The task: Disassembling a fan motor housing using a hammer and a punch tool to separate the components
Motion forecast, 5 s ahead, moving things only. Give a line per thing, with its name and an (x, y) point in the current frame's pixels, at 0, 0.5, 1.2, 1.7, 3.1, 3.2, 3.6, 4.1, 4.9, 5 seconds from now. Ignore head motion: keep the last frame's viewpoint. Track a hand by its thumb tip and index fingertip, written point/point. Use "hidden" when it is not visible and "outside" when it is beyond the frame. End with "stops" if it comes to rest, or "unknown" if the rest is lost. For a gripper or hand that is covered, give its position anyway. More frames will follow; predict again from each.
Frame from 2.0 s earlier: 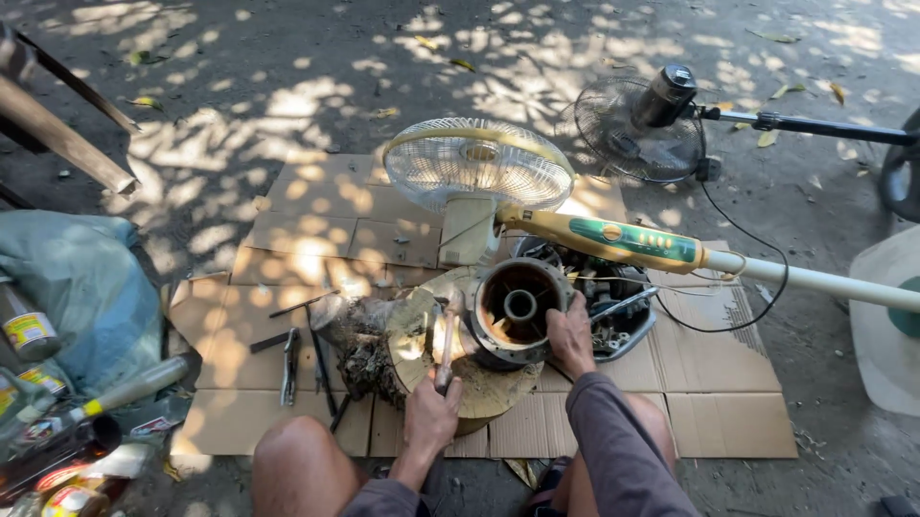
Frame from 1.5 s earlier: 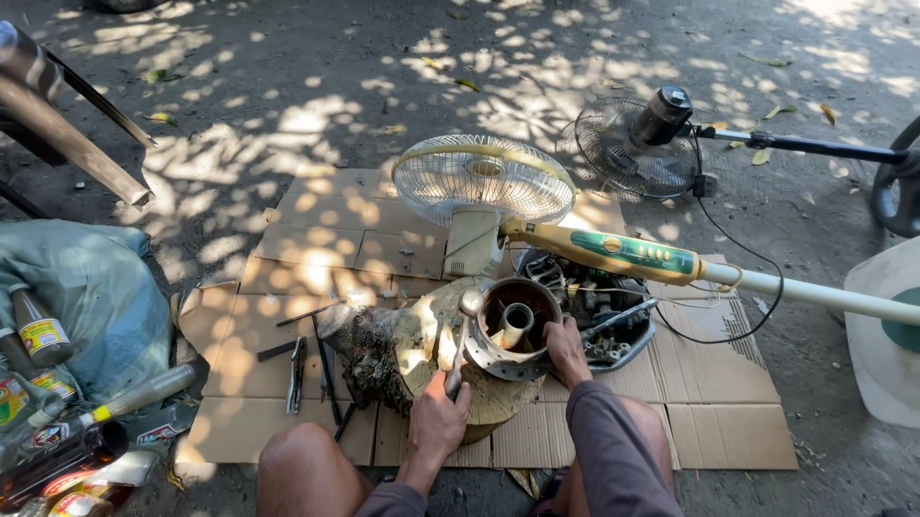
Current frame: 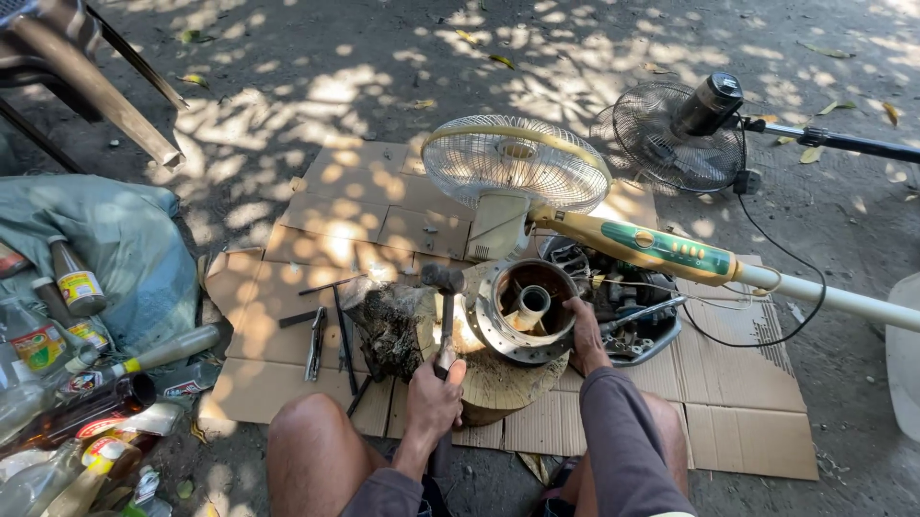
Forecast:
hammer with black handle: (447, 319) (442, 324) (459, 319) (211, 296) (445, 323) (456, 336) (463, 317) (463, 306) (448, 294) (456, 328)
left hand: (463, 369)/(459, 361) (458, 370)/(452, 378) (464, 367)/(461, 358) (384, 280)/(383, 291) (466, 371)/(471, 368) (474, 386)/(477, 391) (478, 335)/(478, 339) (471, 342)/(459, 352) (465, 350)/(459, 335) (472, 369)/(462, 384)
right hand: (569, 302)/(562, 305) (555, 302)/(554, 294) (562, 303)/(554, 319) (558, 315)/(566, 314) (555, 307)/(569, 302) (554, 307)/(572, 299) (551, 313)/(568, 300) (558, 309)/(567, 298) (569, 255)/(565, 296) (560, 260)/(569, 290)

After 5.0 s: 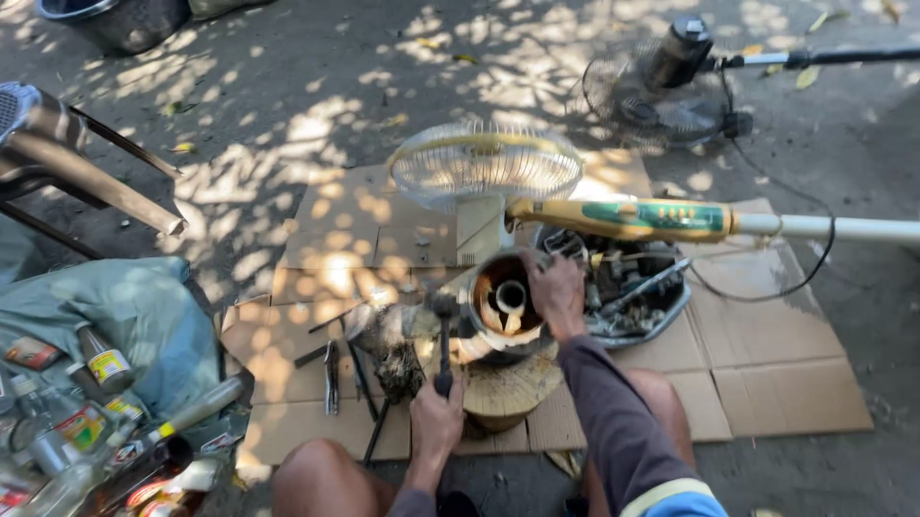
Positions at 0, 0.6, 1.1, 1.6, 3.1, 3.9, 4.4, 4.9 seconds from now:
hammer with black handle: (444, 345) (446, 346) (133, 436) (427, 363) (450, 340) (444, 326) (144, 397) (452, 325)
round metal motor housing: (507, 302) (510, 314) (507, 304) (516, 322) (515, 314) (519, 310) stops
left hand: (466, 382)/(462, 397) (466, 382)/(463, 392) (288, 381)/(295, 355) (445, 395)/(446, 409) (455, 375)/(458, 374) (458, 361)/(456, 370) (395, 357)/(342, 329) (466, 375)/(457, 379)
right hand: (535, 255)/(553, 282) (540, 269)/(550, 308) (543, 262)/(554, 293) (542, 270)/(550, 291) (545, 272)/(557, 299) (552, 271)/(562, 292) (560, 267)/(564, 293) (555, 277)/(556, 305)

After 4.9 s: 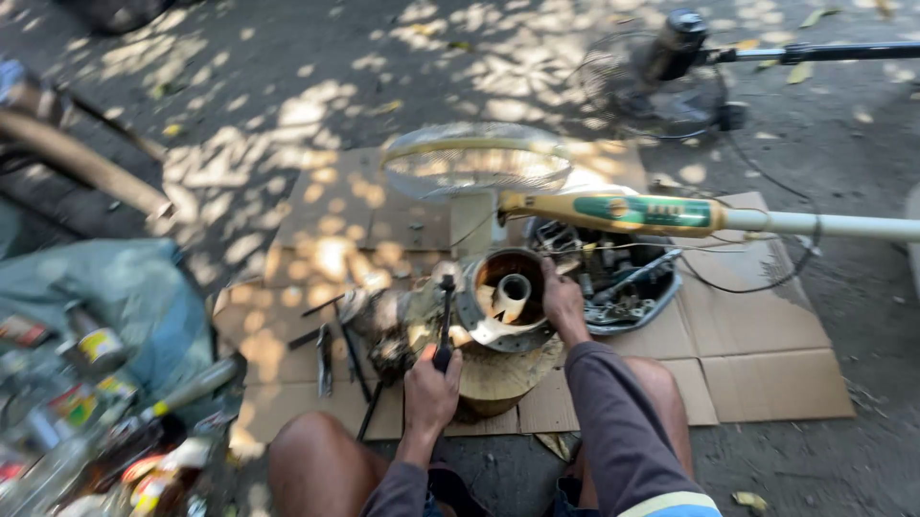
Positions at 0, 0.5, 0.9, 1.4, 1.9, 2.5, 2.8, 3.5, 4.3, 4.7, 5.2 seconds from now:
hammer with black handle: (446, 319) (409, 361) (419, 387) (391, 382) (391, 382) (391, 382) (391, 382) (403, 362) (429, 366) (408, 357) (386, 329)
round metal motor housing: (507, 299) (509, 307) (518, 323) (537, 323) (526, 331) (553, 301) (553, 301) (521, 300) (536, 298) (525, 296) (520, 295)
left hand: (458, 368)/(448, 371) (434, 409)/(417, 401) (438, 367)/(434, 357) (453, 300)/(464, 274) (463, 311)/(476, 291) (422, 298)/(418, 294) (408, 276)/(393, 267) (454, 348)/(421, 327) (492, 389)/(445, 360) (460, 394)/(435, 378) (468, 357)/(473, 346)
right hand: (547, 271)/(547, 299) (547, 270)/(553, 295) (542, 274)/(561, 280) (532, 285)/(558, 279) (478, 274)/(492, 255) (466, 300)/(474, 297) (425, 258)/(448, 252) (550, 268)/(585, 265) (567, 303)/(583, 294) (565, 291)/(567, 286) (555, 273)/(564, 285)

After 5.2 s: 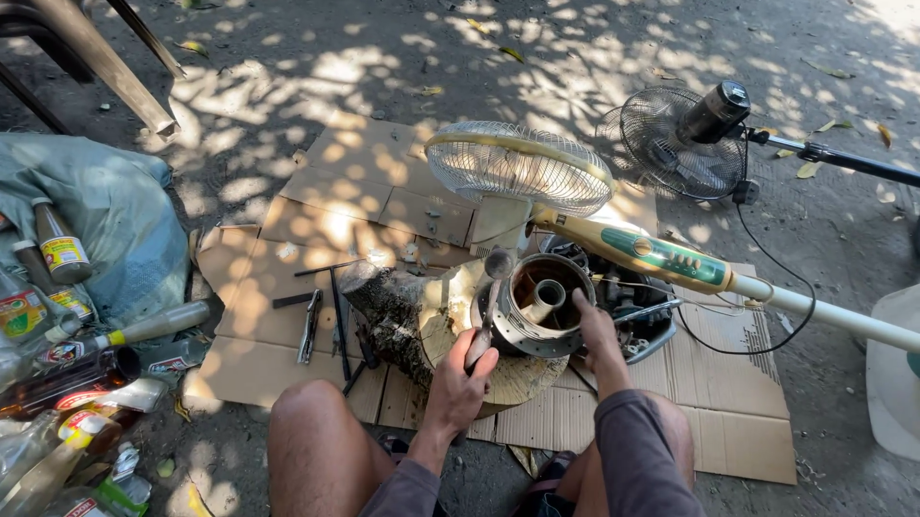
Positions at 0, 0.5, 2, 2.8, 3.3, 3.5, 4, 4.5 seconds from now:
hammer with black handle: (486, 309) (481, 336) (425, 307) (374, 301) (407, 298) (441, 305) (496, 325) (501, 312)
round metal motor housing: (540, 304) (547, 314) (551, 279) (487, 310) (538, 309) (534, 314) (519, 321) (518, 330)
left hand: (492, 354)/(496, 344) (489, 383)/(477, 375) (431, 351)/(425, 351) (445, 339)/(445, 352) (456, 344)/(452, 356) (468, 354)/(462, 363) (471, 369)/(461, 374) (467, 377)/(451, 347)
right hand: (584, 293)/(582, 307) (588, 299)/(578, 302) (553, 300)/(594, 279) (470, 344)/(523, 275) (527, 327)/(576, 275) (527, 342)/(566, 283) (513, 341)/(566, 288) (567, 314)/(566, 330)

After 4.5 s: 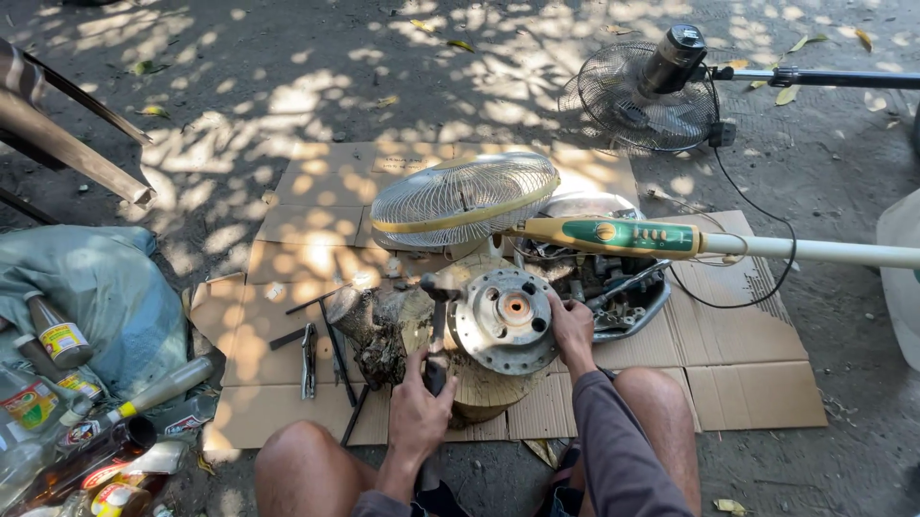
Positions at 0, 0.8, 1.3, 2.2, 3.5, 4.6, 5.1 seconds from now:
hammer with black handle: (438, 325) (440, 313) (329, 299) (454, 339) (452, 345) (443, 340) (443, 340)
round metal motor housing: (507, 319) (512, 305) (509, 310) (516, 306) (522, 324) (530, 322) (550, 315)
left hand: (455, 379)/(435, 353) (452, 362)/(449, 365) (376, 358)/(399, 322) (466, 382)/(464, 386) (461, 384)/(456, 382) (478, 349)/(474, 350) (492, 341)/(480, 346)
right hand: (552, 293)/(556, 309) (556, 282)/(554, 307) (550, 285)/(549, 304) (563, 291)/(559, 315) (562, 299)/(565, 317) (564, 288)/(563, 305) (573, 293)/(571, 299)

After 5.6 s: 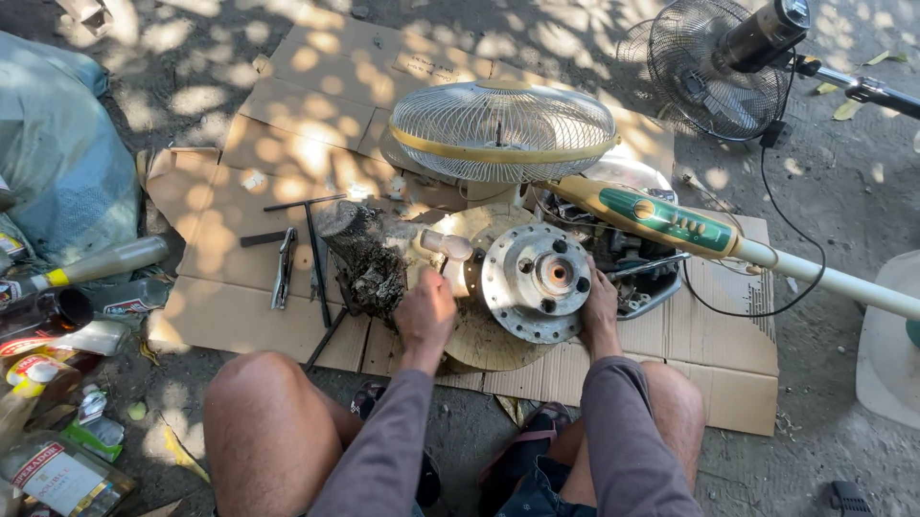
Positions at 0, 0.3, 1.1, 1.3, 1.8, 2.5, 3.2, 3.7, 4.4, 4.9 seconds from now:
hammer with black handle: (437, 280) (438, 280) (428, 271) (430, 275) (436, 273) (436, 271) (431, 268) stops
round metal motor housing: (538, 281) (535, 276) (530, 254) (548, 235) (527, 269) (531, 264) (565, 279) (558, 269) (557, 261) (557, 262)
left hand: (442, 284)/(439, 283) (447, 323)/(427, 293) (431, 314)/(405, 288) (435, 313)/(406, 281) (441, 309)/(412, 279) (440, 311)/(414, 282) (438, 307)/(410, 276) (436, 306)/(412, 291) (498, 285)/(471, 248) (438, 315)/(407, 299)
right hand: (579, 248)/(574, 258) (577, 249)/(573, 255) (576, 235)/(580, 253) (537, 249)/(551, 259) (493, 323)/(512, 283) (584, 266)/(573, 276) (606, 250)/(607, 251) (592, 243)/(591, 237) (594, 237)/(596, 223) (596, 243)/(597, 247)

